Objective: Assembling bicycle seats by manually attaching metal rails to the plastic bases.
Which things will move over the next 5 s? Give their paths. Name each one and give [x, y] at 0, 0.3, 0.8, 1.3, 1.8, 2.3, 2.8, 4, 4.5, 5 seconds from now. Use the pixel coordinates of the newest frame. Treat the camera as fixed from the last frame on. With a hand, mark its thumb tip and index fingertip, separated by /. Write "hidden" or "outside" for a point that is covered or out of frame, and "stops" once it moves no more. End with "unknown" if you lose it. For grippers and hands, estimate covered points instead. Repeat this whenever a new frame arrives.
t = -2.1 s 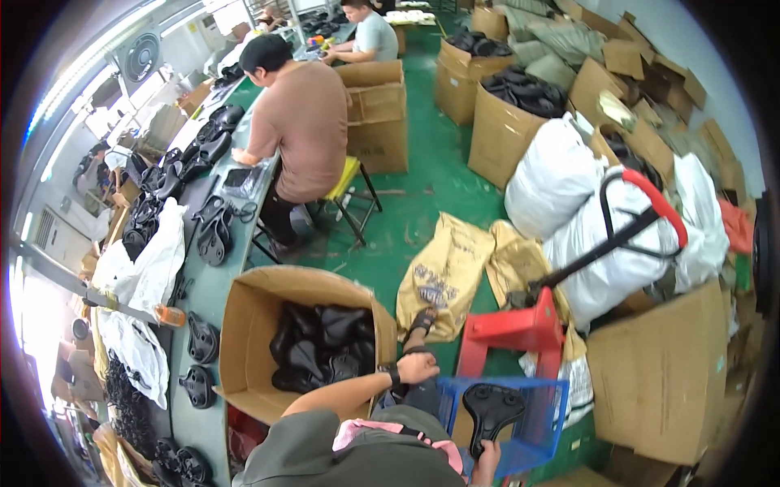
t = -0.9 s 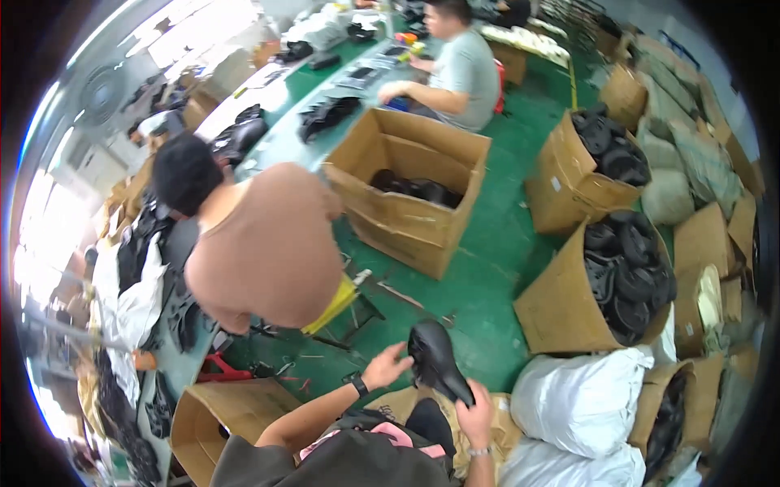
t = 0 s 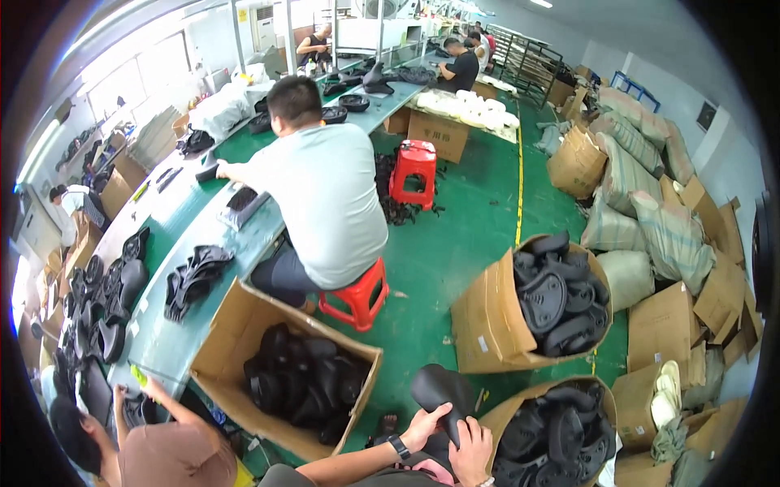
black padded bicycle saddle: [444, 394] [439, 295] [455, 202] [470, 142] [472, 109] [478, 113] [463, 102] [409, 78] stops
left hand: [446, 404]/[447, 405] [440, 305]/[441, 312] [458, 206]/[460, 219] [474, 147]/[472, 154] [453, 107]/[453, 112] [466, 108]/[462, 114] [449, 102]/[451, 108] [373, 122]/[367, 123] [376, 120]/[369, 119] unknown
right hand: [454, 438]/[461, 419] [462, 335]/[463, 311] [475, 227]/[473, 207] [483, 155]/[487, 145] [496, 115]/[490, 117] [492, 119]/[491, 123] [477, 103]/[477, 106] [417, 80]/[417, 77] stops

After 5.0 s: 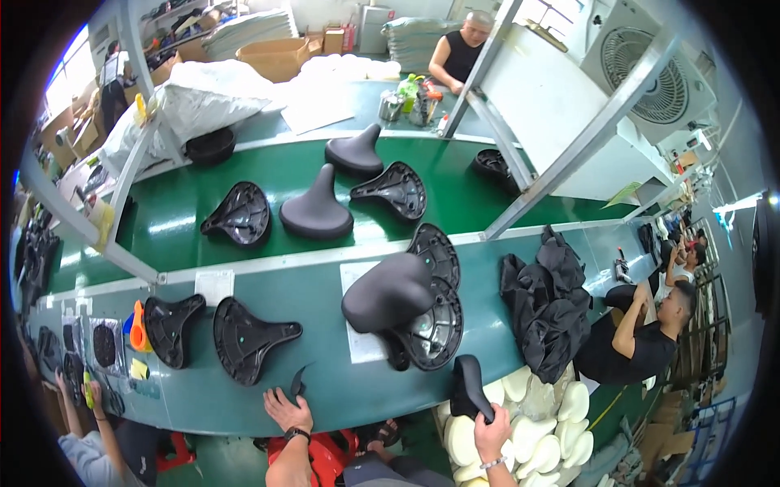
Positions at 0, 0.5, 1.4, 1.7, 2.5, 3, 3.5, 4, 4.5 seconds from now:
black padded bicycle saddle: [470, 388] [498, 343] [443, 135] [434, 123] [447, 87] hidden hidden hidden hidden
right hand: [483, 414]/[492, 407] [511, 374]/[521, 361] [455, 146]/[463, 139] [448, 126]/[455, 118] [450, 97]/[460, 90] [354, 201]/[348, 194] [376, 417]/[388, 415] outside [251, 478]/[249, 473]

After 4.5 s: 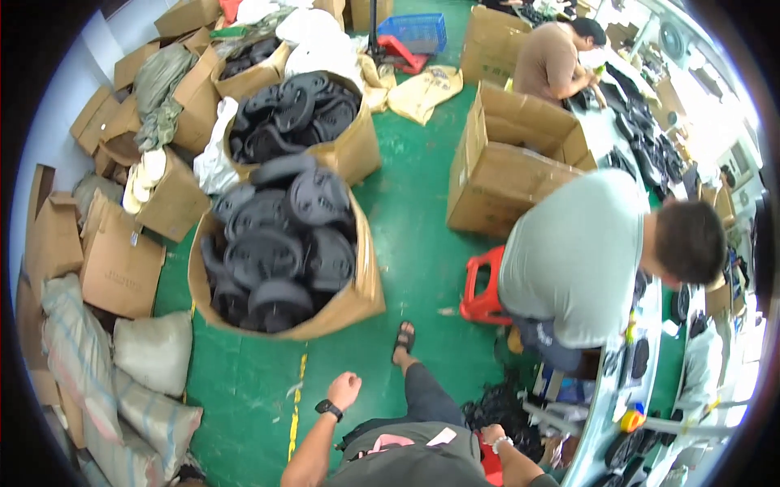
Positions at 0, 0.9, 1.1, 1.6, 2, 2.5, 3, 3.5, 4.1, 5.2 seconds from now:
left hand: [353, 380]/[349, 380] [397, 92]/[393, 98] [381, 79]/[377, 84] [354, 87]/[349, 93] [373, 55]/[370, 59] [401, 23]/[399, 26] [406, 12]/[403, 13] [456, 12]/[454, 14] [457, 14]/[454, 16] [527, 19]/[526, 20]
right hand: [474, 436]/[479, 436] [466, 143]/[471, 151] [447, 121]/[449, 129] [428, 50]/[429, 55] [443, 45]/[445, 49] [447, 14]/[451, 15] [447, 22]/[448, 25] [463, 16]/[465, 22] [462, 20]/[461, 22] [553, 38]/[553, 41]

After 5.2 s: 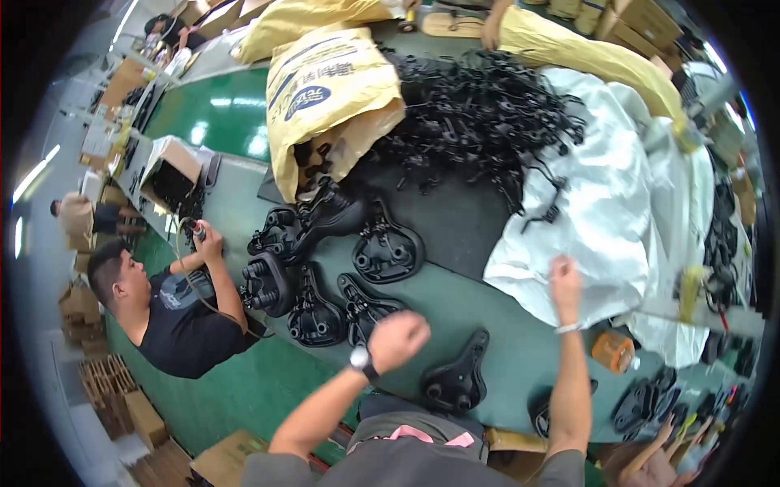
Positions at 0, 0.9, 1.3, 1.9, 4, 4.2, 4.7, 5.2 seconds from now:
black bicycle seat with plastic base: [456, 377] [456, 377] [456, 377] [456, 377] [457, 381] [453, 383] [363, 329] [268, 298]
black bicycle seat with plastic base: [547, 410] [547, 410] [547, 410] [547, 410] [562, 404] [539, 394] [509, 396] [467, 383]
black metal seat rail with clamp: [548, 205] [547, 277] [540, 351] [501, 394] [455, 377] [451, 380] [357, 327] [262, 299]
black figure-eight plastic ring piece: hidden [326, 167] [435, 341] [418, 350] hidden hidden hidden hidden
left hand: [420, 330]/[415, 325] [320, 177]/[312, 177] [420, 352]/[411, 351] [411, 354]/[416, 346] [457, 391]/[440, 359] [449, 391]/[431, 364] [364, 347]/[347, 313] [266, 297]/[282, 300]
right hand: [548, 263]/[553, 263] [550, 298]/[548, 299] [529, 365]/[525, 378] [502, 410]/[503, 414] [579, 398]/[590, 404] [545, 392]/[556, 393] [513, 393]/[526, 395] [477, 385]/[493, 382]

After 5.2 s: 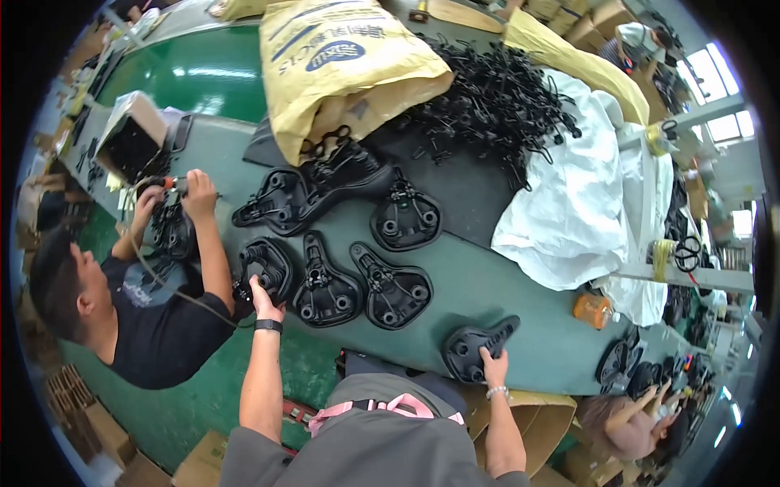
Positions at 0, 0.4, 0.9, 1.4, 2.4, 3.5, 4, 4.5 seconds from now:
black bicycle seat with plastic base: [475, 348] [451, 326] [451, 326] [451, 326] [451, 326] [456, 326] [456, 324] [465, 319]
black metal seat rail with clamp: hidden hidden hidden hidden [508, 244] [496, 334] [482, 313] [469, 315]
left hand: [256, 274]/[271, 278] [257, 288]/[258, 295] [461, 311]/[455, 302] [456, 315]/[451, 298] [316, 152]/[308, 145] [434, 347]/[447, 332] [429, 344]/[445, 330] [462, 336]/[456, 305]
right hand: [482, 349]/[494, 346] [487, 296]/[495, 293] [560, 235]/[553, 228] [540, 238]/[535, 237] [486, 250]/[491, 245] [504, 346]/[504, 364] [488, 315]/[488, 326] [466, 331]/[479, 313]

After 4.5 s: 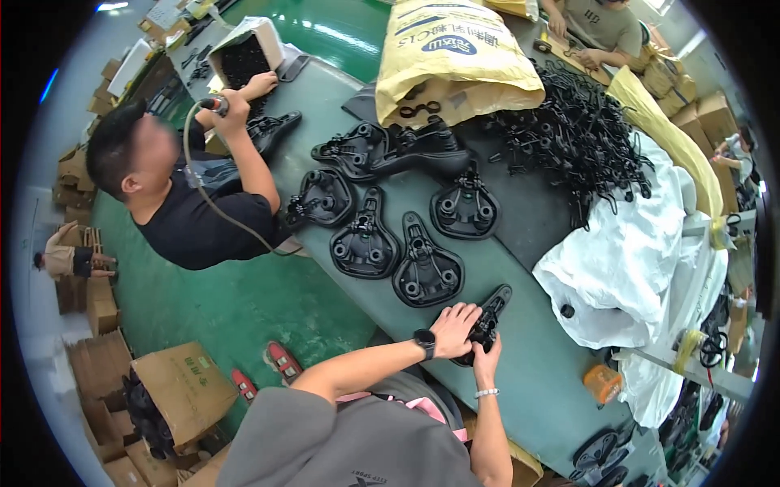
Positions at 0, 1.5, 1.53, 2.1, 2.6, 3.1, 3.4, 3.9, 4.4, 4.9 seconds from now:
black bicycle seat with plastic base: [479, 329] [388, 98] [368, 89] [364, 116] stops
black metal seat rail with clamp: [485, 325] [360, 84] [344, 80] [345, 111] [352, 103] hidden hidden hidden hidden hidden
black bicycle seat with plastic base: hidden hidden hidden hidden hidden hidden [475, 419] [452, 380] [460, 391] [462, 457]
pair of black bicycle seats: hidden hidden hidden hidden hidden [428, 418] [428, 418] [421, 411] [441, 416] [462, 455]
left hand: [469, 342]/[477, 309] [383, 108]/[369, 105] [365, 99]/[353, 102] [365, 105]/[358, 131] [425, 274]/[423, 275] [433, 455]/[445, 454] [446, 438]/[457, 429] [451, 371]/[455, 369] [452, 384]/[453, 380] [437, 455]/[439, 451]
right hand: [475, 343]/[495, 333] [473, 341]/[481, 332] [464, 342]/[472, 334] [439, 349]/[447, 344] [466, 381]/[464, 383] [425, 447]/[420, 446] [408, 426]/[401, 423] [419, 400]/[411, 391] [436, 411]/[434, 402] [463, 465]/[459, 452]

